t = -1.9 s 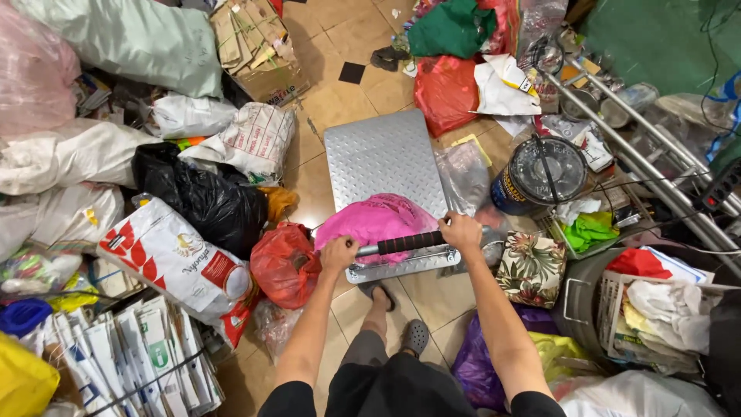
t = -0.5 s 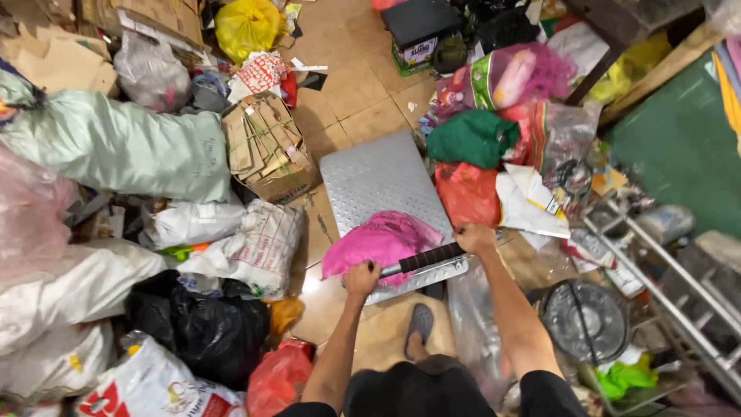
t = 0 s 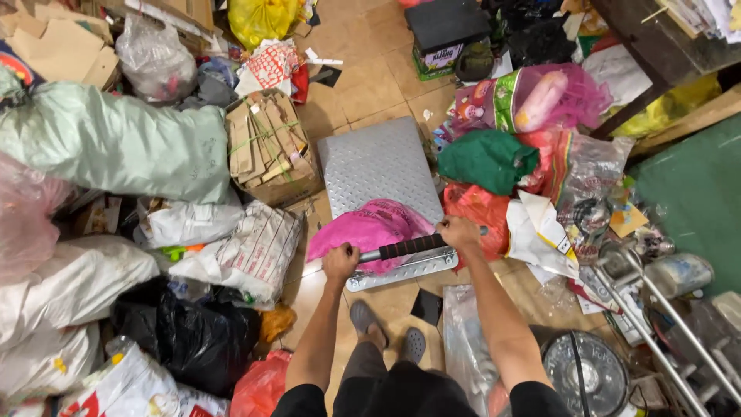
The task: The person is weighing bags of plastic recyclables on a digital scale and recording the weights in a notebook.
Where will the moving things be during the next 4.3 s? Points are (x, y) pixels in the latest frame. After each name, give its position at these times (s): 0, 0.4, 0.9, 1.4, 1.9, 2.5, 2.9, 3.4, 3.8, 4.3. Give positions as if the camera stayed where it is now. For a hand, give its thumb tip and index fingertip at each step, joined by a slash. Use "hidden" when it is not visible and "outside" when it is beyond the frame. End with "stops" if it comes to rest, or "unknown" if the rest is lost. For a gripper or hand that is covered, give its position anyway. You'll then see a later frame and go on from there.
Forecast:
grey metal platform trolley: (380, 195) (367, 152) (356, 108) (355, 72) (352, 38) (339, 4) outside outside outside outside
pink woven sack: (370, 232) (347, 167) (328, 104) (329, 53) (330, 12) outside outside outside outside outside
left hand: (356, 247)/(351, 251) (329, 176)/(325, 181) (315, 114)/(311, 119) (315, 63)/(310, 69) (312, 22)/(308, 30) outside outside outside outside outside
right hand: (436, 225)/(442, 222) (406, 164)/(413, 164) (385, 100)/(392, 102) (381, 43)/(387, 46) outside/(380, 4) outside outside outside outside outside

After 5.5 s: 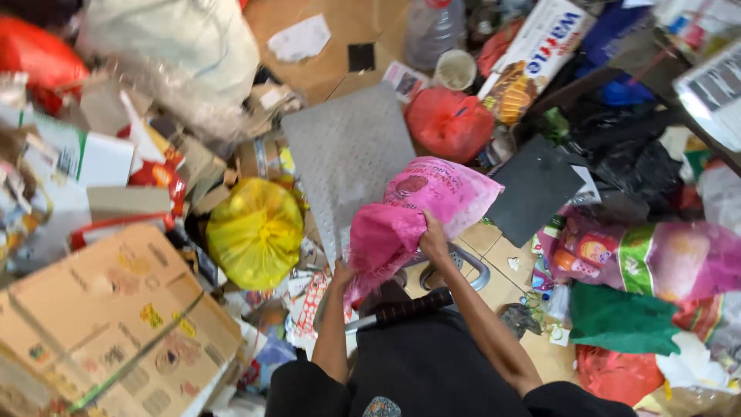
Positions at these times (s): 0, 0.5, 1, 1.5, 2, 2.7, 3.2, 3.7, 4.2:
pink woven sack: (415, 217) (466, 210) (552, 227) (626, 252) (659, 205) (601, 184) (640, 173) stops
left hand: (366, 265)/(351, 247) (400, 211)/(388, 207) (491, 205)/(486, 204) (567, 221)/(565, 219) (620, 190)/(610, 165) (586, 177)/(584, 173) (618, 154)/(606, 152) (593, 153)/(594, 150) (610, 142)/(598, 141)
right hand: (424, 223)/(419, 208) (538, 225)/(542, 218) (619, 246)/(625, 236) (692, 275)/(704, 260) (726, 218)/(732, 207) (635, 203)/(633, 202) (651, 196)/(669, 185) (644, 200)/(659, 191) (636, 196)/(650, 188)

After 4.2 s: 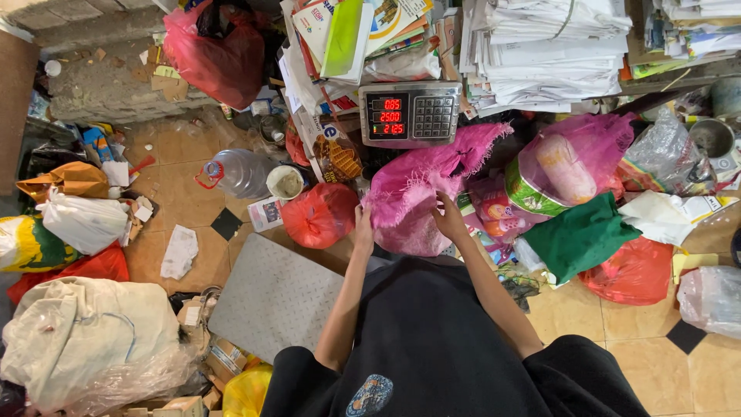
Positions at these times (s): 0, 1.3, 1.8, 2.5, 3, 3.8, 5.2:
left hand: (366, 202)/(367, 197) (414, 196)/(404, 166) (407, 227)/(398, 206) (410, 211)/(397, 184) (405, 190)/(398, 166) (395, 187)/(401, 168) (397, 168)/(392, 145)
right hand: (431, 208)/(436, 190) (423, 185)/(423, 178) (433, 193)/(446, 183) (417, 192)/(419, 195) (428, 184)/(432, 171) (419, 205)/(422, 179) (429, 165)/(442, 136)

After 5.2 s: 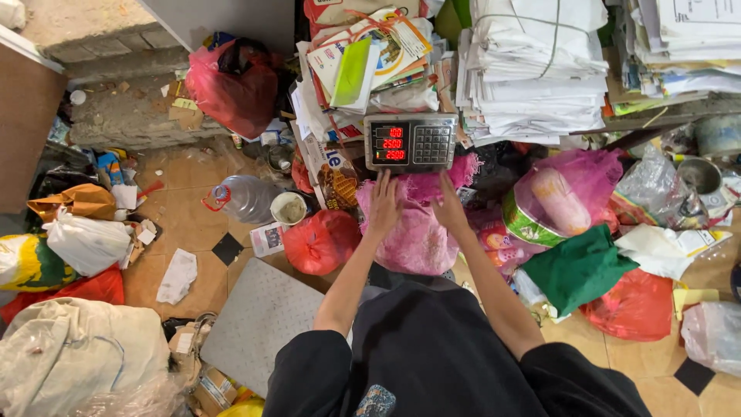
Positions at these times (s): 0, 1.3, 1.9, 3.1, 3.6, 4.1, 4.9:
left hand: (400, 198)/(396, 177) (397, 201)/(387, 162) stops
right hand: (431, 196)/(443, 169) (419, 181)/(426, 150) (411, 179)/(418, 147) (411, 174)/(424, 144) (412, 182)/(423, 149) (415, 175)/(424, 141) (414, 171)/(423, 136)

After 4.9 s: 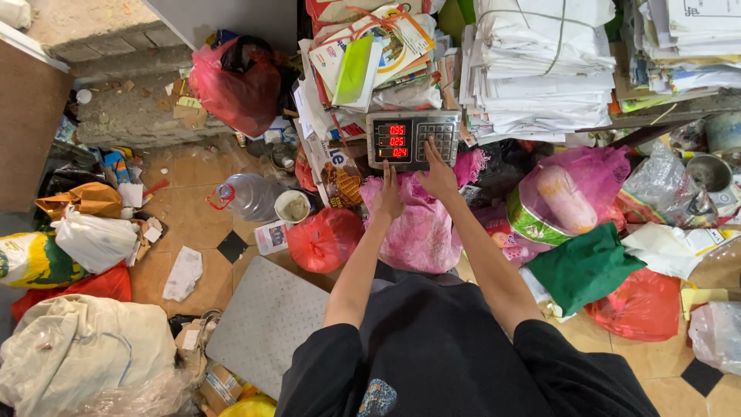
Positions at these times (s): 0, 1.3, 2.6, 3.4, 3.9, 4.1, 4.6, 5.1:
lime green notebook: (358, 71) (358, 71) (358, 71) (356, 73) (370, 99) (392, 150) (391, 225) (371, 219)
left hand: (402, 204)/(388, 165) (400, 203)/(389, 164) (401, 204)/(389, 164) (335, 105)/(353, 110) (361, 125)/(358, 123) (385, 181)/(382, 171) (390, 253)/(386, 241) (387, 223)/(383, 213)
right hand: (418, 173)/(428, 138) (421, 174)/(429, 145) (418, 179)/(426, 148) (411, 156)/(417, 124) (406, 191)/(412, 169) (413, 190)/(410, 179) (399, 236)/(398, 237) (379, 244)/(380, 220)

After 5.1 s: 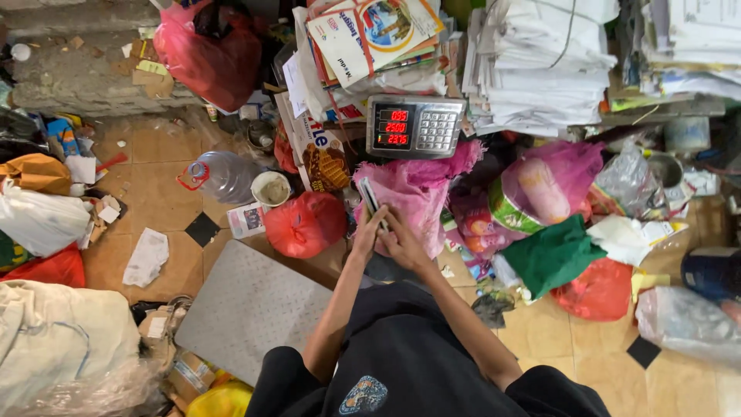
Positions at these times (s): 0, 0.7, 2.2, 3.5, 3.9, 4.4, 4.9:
lime green notebook: (373, 206) (418, 224) (442, 255) (464, 238) (457, 235) (461, 233) (469, 235)
blue pencil: hidden (414, 225) (415, 260) (509, 261) (492, 266) (493, 272) (502, 282)
left hand: (386, 210)/(380, 200) (393, 230)/(405, 214) (392, 256)/(412, 250) (420, 267)/(430, 245) (417, 260)/(428, 239) (416, 261)/(428, 237) (415, 266)/(433, 239)
right hand: (379, 233)/(381, 207) (435, 226)/(443, 195) (412, 252)/(418, 245) (451, 223)/(465, 222) (439, 232)/(451, 231) (434, 244)/(454, 254) (438, 247)/(457, 257)

